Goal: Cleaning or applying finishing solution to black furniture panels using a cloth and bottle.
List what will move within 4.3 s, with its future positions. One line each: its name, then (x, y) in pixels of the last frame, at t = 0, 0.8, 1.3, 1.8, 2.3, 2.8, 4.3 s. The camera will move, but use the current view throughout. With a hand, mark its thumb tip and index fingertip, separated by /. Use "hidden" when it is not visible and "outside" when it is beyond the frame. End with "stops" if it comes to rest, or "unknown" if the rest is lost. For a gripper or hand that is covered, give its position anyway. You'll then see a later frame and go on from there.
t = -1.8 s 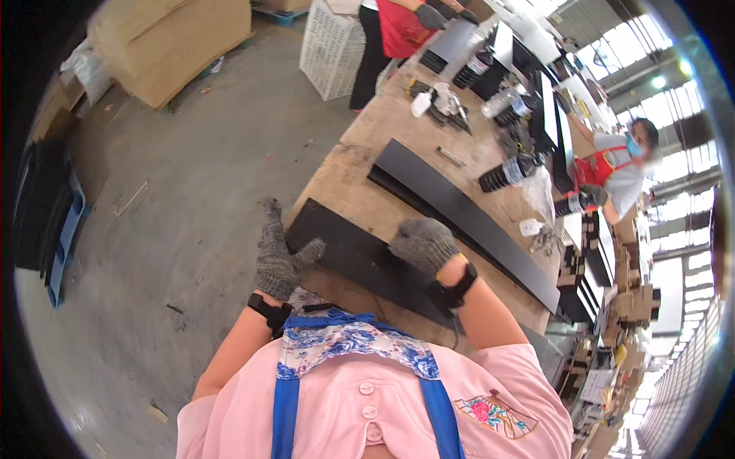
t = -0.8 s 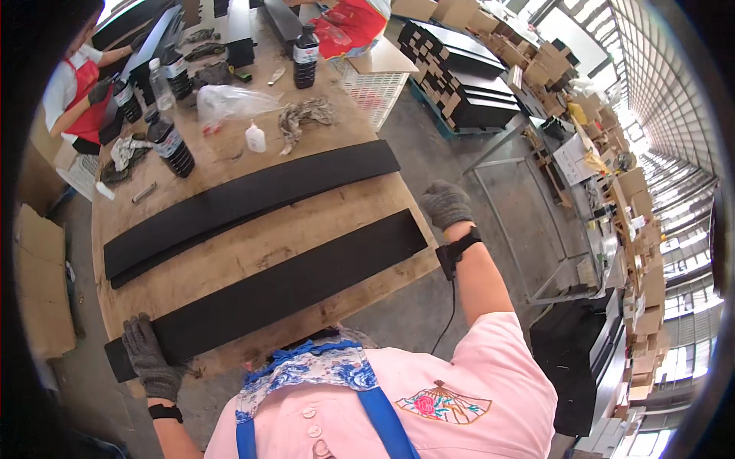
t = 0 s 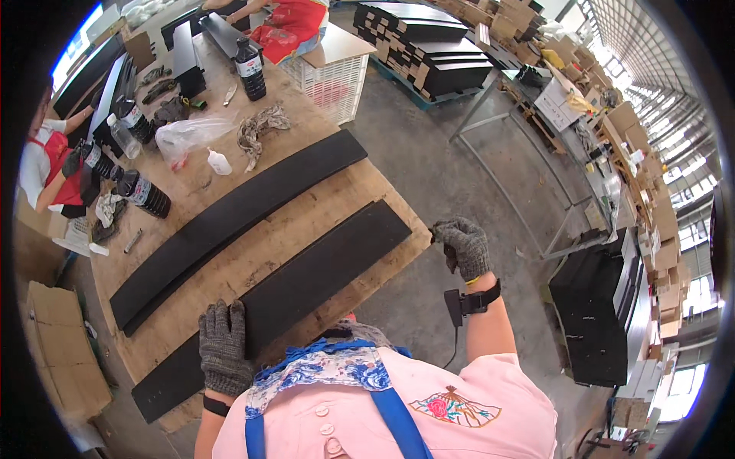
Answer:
long black furniture panel: (281, 298) (276, 293) (233, 325) (212, 346) (211, 347) (197, 358) (191, 359)
small green sanding pad: hidden (297, 248) (335, 193) (327, 184) (231, 273) (146, 326) hidden
gray knit glove with yellow cuff: (225, 347) (192, 322) (308, 282) (156, 429) (156, 409) (180, 397) (191, 384)
left hand: (252, 350)/(235, 305) (220, 313)/(212, 284) (344, 286)/(321, 242) (144, 403)/(138, 405) (154, 391)/(140, 386) (196, 384)/(173, 364) (197, 376)/(183, 358)
right hand: (441, 231)/(439, 232) (312, 245)/(299, 236) (350, 181)/(335, 179) (340, 173)/(331, 170) (227, 262)/(228, 264) (138, 322)/(140, 316) (128, 349)/(129, 345)

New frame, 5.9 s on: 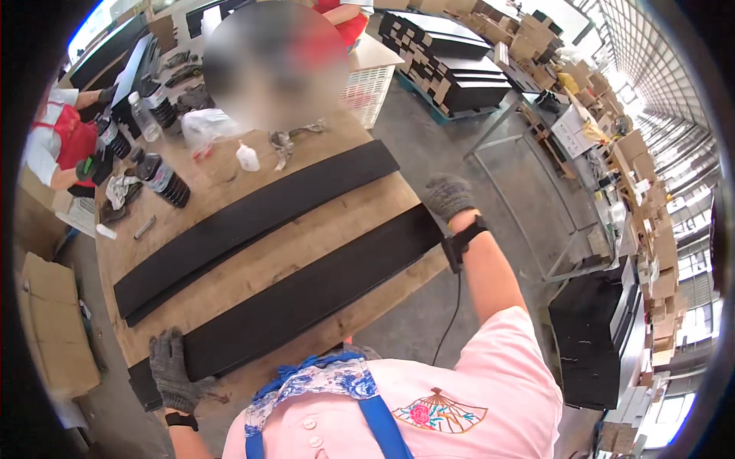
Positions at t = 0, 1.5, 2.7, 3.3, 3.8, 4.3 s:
long black furniture panel: (293, 303) (323, 284) (316, 285) (267, 319) (233, 342) (228, 351)
gray knit glove with yellow cuff: (172, 369) (289, 302) (290, 305) (142, 382) (132, 383) (174, 381)
left hand: (217, 382)/(178, 333) (325, 322)/(315, 255) (327, 315)/(317, 257) (152, 368)/(142, 346) (131, 364)/(135, 345) (206, 378)/(177, 335)
right hand: (430, 191)/(432, 190) (449, 243)/(450, 243) (400, 265)/(402, 262) (330, 302)/(337, 302) (162, 410)/(163, 404) (247, 415)/(246, 407)

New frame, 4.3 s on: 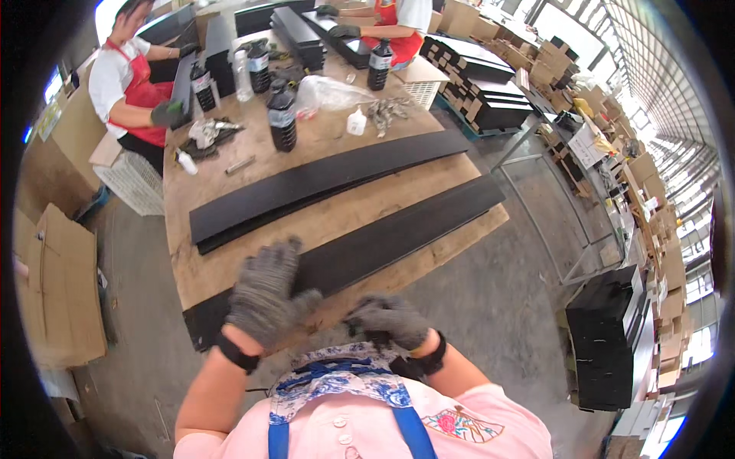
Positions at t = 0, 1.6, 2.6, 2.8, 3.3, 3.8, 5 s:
long black furniture panel: (350, 256) (331, 189) stops
gray knit glove with yellow cuff: (269, 294) (357, 184) hidden hidden hidden hidden hidden
left hand: (312, 290)/(291, 241) (388, 172)/(389, 160) (604, 166)/(512, 95) (595, 319)/(596, 228) (620, 341)/(581, 247) (547, 141)/(524, 219) unknown
right hand: (361, 320)/(354, 319) (431, 165)/(419, 158) unknown

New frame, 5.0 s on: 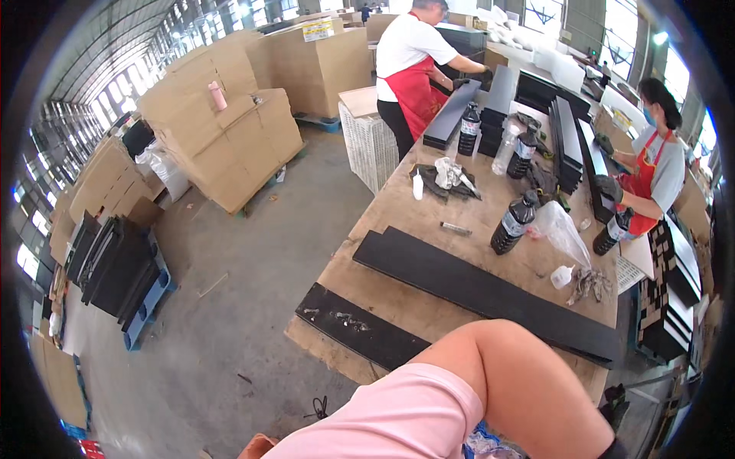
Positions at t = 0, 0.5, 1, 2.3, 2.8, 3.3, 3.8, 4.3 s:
small green sanding pad: hidden hidden (610, 400) (601, 420) (592, 424) (607, 363) (605, 340) (587, 347)
gray knit glove with yellow cuff: hidden hidden (556, 450) outside (547, 443) (547, 421) (545, 370) (530, 342)

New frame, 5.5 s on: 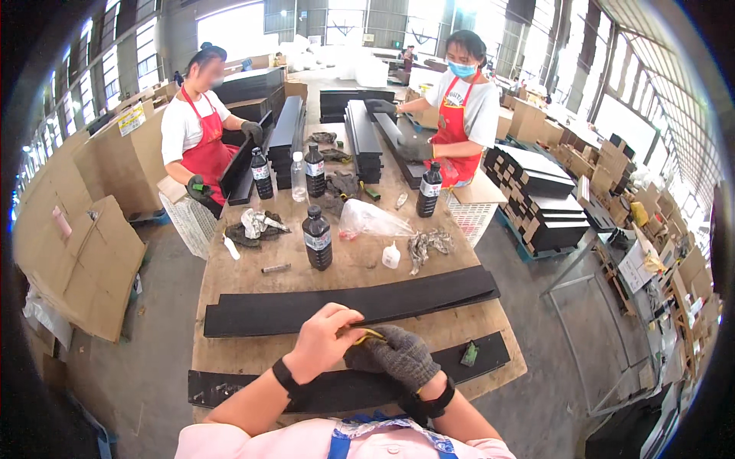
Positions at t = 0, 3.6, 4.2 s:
gray knit glove with yellow cuff: (365, 351) (387, 354) (349, 350)
left hand: (361, 335)/(358, 322) (203, 421)/(90, 284) (363, 367)/(370, 351)
right hand: (370, 345)/(370, 330) (401, 353)/(401, 343) (349, 370)/(345, 356)

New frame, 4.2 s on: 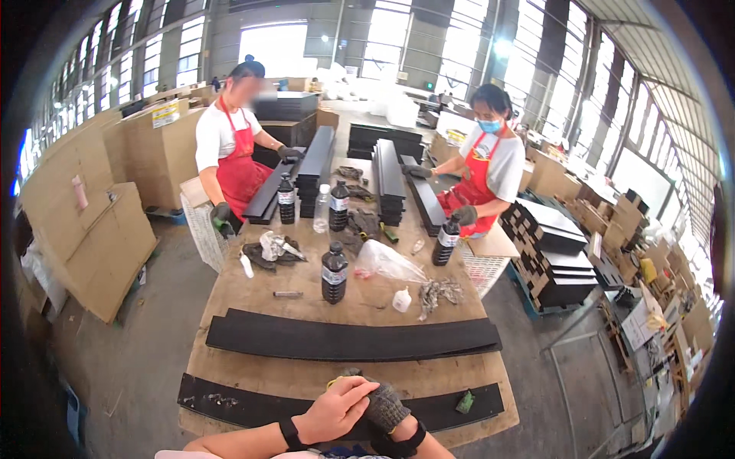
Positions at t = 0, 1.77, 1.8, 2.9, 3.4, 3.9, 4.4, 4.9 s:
gray knit glove with yellow cuff: (351, 382) (357, 365) (354, 365) (342, 355) (353, 341) (350, 329) (351, 317) (344, 315)
left hand: (364, 400)/(373, 386) (366, 395)/(378, 381) (351, 391)/(360, 377) (344, 335)/(365, 342) (360, 322)/(373, 307) (363, 311)/(357, 284) (353, 282)/(370, 274) (361, 307)/(356, 278)
right hand: (347, 401)/(344, 388) (366, 384)/(363, 366) (349, 381)/(348, 363) (326, 389)/(325, 384) (326, 390)/(329, 383) (351, 367)/(358, 354) (349, 370)/(356, 368) (355, 359)/(362, 353)

